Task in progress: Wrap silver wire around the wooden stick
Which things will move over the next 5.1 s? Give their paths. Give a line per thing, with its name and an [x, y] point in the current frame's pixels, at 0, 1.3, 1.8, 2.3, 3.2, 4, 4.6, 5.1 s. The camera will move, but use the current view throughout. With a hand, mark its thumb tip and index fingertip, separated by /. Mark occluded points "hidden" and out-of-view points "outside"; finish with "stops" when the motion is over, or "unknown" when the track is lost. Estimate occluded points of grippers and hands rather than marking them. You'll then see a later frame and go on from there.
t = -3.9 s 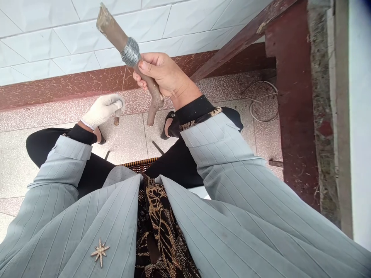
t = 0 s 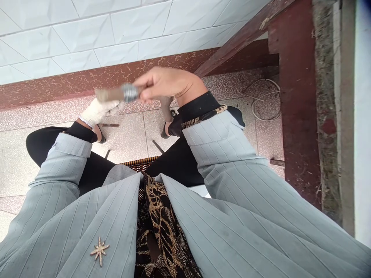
crooked wooden stick with wire band: [134, 93] [137, 106] [143, 92] [135, 90] [140, 112] [143, 94] [135, 93] [143, 78]
thin silver wire: [119, 105] [115, 98] [123, 109] [120, 101] hidden [125, 109] [122, 104] [122, 104]
small slender brown stick: [110, 125] [124, 122] [125, 132] [117, 125] hidden [129, 129] [119, 125] hidden
left hand: [122, 100]/[120, 107] [116, 96]/[116, 102] [126, 110]/[124, 117] [121, 98]/[119, 105] unknown
right hand: [137, 101]/[134, 100] [136, 107]/[136, 108] [136, 104]/[136, 107] [137, 97]/[134, 97] [143, 115]/[138, 115] [146, 100]/[148, 98] [136, 102]/[136, 101] [141, 86]/[142, 85]

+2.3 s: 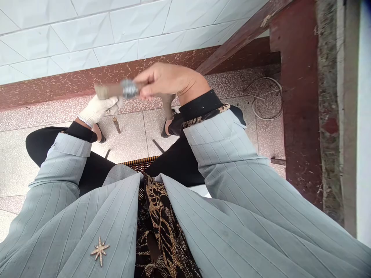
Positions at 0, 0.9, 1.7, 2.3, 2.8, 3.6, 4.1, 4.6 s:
crooked wooden stick with wire band: [134, 89] [140, 111] [143, 94] [134, 92] [142, 77] [136, 63] [142, 88] [140, 112]
thin silver wire: [120, 100] hidden [124, 108] [121, 103] [122, 103] [122, 103] [125, 111] [118, 101]
small slender brown stick: [117, 125] hidden [128, 128] [119, 124] hidden hidden [120, 130] hidden
right hand: [137, 96]/[134, 96] [143, 115]/[138, 114] [145, 99]/[148, 97] [136, 101]/[136, 100] [141, 85]/[142, 84] [131, 75]/[137, 75] [145, 95]/[145, 96] [144, 115]/[143, 118]

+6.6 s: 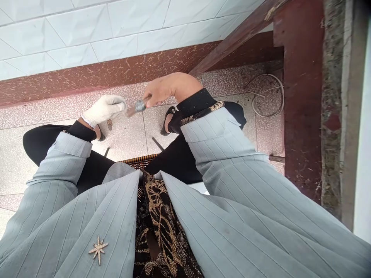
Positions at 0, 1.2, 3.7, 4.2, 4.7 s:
crooked wooden stick with wire band: [144, 103] [141, 74] [138, 109] [143, 78] [135, 83]
thin silver wire: [123, 106] [126, 106] [117, 98] [125, 106] [120, 97]
small slender brown stick: [110, 124] [115, 122] [107, 115] [127, 137] [120, 119]
left hand: [125, 108]/[123, 112] [124, 109]/[126, 114] [118, 98]/[118, 103] [129, 108]/[126, 116] [119, 96]/[120, 103]
right hand: [148, 106]/[148, 108] [125, 92]/[133, 100] [142, 113]/[142, 114] [143, 85]/[144, 83] [133, 87]/[136, 91]

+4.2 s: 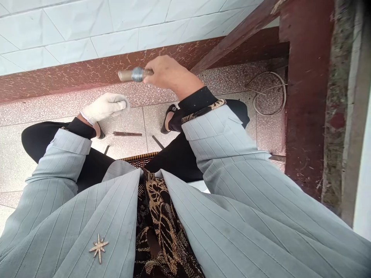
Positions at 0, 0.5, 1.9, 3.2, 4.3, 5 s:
crooked wooden stick with wire band: [144, 74] [136, 79] [144, 54] [136, 93] [137, 124] [137, 93]
thin silver wire: [126, 103] [120, 94] [127, 104] hidden [119, 117] [127, 122]
small slender brown stick: [127, 134] [121, 117] [120, 121] hidden hidden hidden
left hand: [130, 105]/[127, 113] [120, 93]/[120, 100] [129, 106]/[125, 114] unknown
right hand: [144, 82]/[145, 80] [134, 83]/[137, 87] [140, 61]/[142, 63] [133, 101]/[133, 99] [141, 128]/[139, 129] [138, 99]/[135, 95]

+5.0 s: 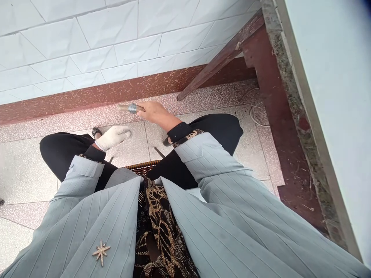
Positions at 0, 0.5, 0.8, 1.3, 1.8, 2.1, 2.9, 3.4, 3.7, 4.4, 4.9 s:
crooked wooden stick with wire band: [138, 109] [138, 114] [141, 101] [142, 129] [147, 94] [144, 107] [150, 86] [143, 114] [143, 133] [142, 108] [143, 135]
thin silver wire: [129, 132] [122, 123] [128, 130] [127, 132] [125, 127] [125, 128] [123, 122] [125, 126] stops
small slender brown stick: hidden [112, 140] [121, 142] [121, 143] [120, 141] [124, 141] [121, 138] [127, 140] [119, 140] [129, 141] [125, 141]
left hand: [130, 135]/[129, 138] [122, 125]/[124, 127] [130, 132]/[129, 136] [128, 134]/[128, 137] [128, 127]/[128, 131] [128, 130]/[127, 134] [126, 124]/[126, 127] [127, 129]/[126, 133] stops
right hand: [138, 113]/[136, 110] [135, 122]/[132, 121] [138, 105]/[140, 106] [146, 132]/[146, 133] [140, 98]/[144, 100] [145, 113]/[144, 112] [144, 91]/[147, 92] [145, 118]/[144, 118] [147, 135]/[144, 137] [142, 113]/[141, 113] [147, 139]/[143, 140]

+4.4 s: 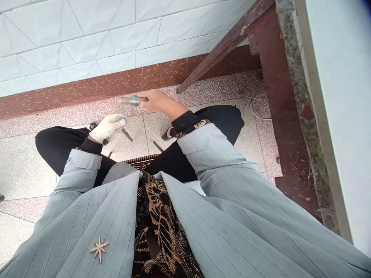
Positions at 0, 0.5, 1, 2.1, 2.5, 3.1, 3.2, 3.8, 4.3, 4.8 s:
crooked wooden stick with wire band: [140, 100] [141, 128] [141, 91] [141, 93] [142, 127] [139, 92] [140, 97] [141, 84] [140, 96] [137, 98]
thin silver wire: [124, 120] [124, 121] [126, 120] [123, 119] [122, 118] [126, 121] [127, 122] [120, 114] [127, 122] [118, 113]
small slender brown stick: [127, 135] [124, 135] hidden [124, 132] [119, 140] [118, 138] [120, 139] [121, 135] [123, 136] [120, 129]
left hand: [127, 123]/[126, 127] [127, 123]/[125, 127] [129, 121]/[128, 126] [129, 119]/[126, 125] [126, 119]/[123, 123] [128, 122]/[127, 126] [129, 124]/[128, 128] [125, 113]/[124, 120] [131, 124]/[127, 128] [121, 111]/[121, 119]
right hand: [140, 106]/[139, 106] [146, 133]/[142, 134] [138, 96]/[136, 98] [137, 96]/[138, 97] [145, 130]/[142, 131] [135, 98]/[137, 99] [138, 104]/[138, 104] [139, 85]/[136, 89] [135, 101]/[140, 101] [137, 109]/[134, 107]

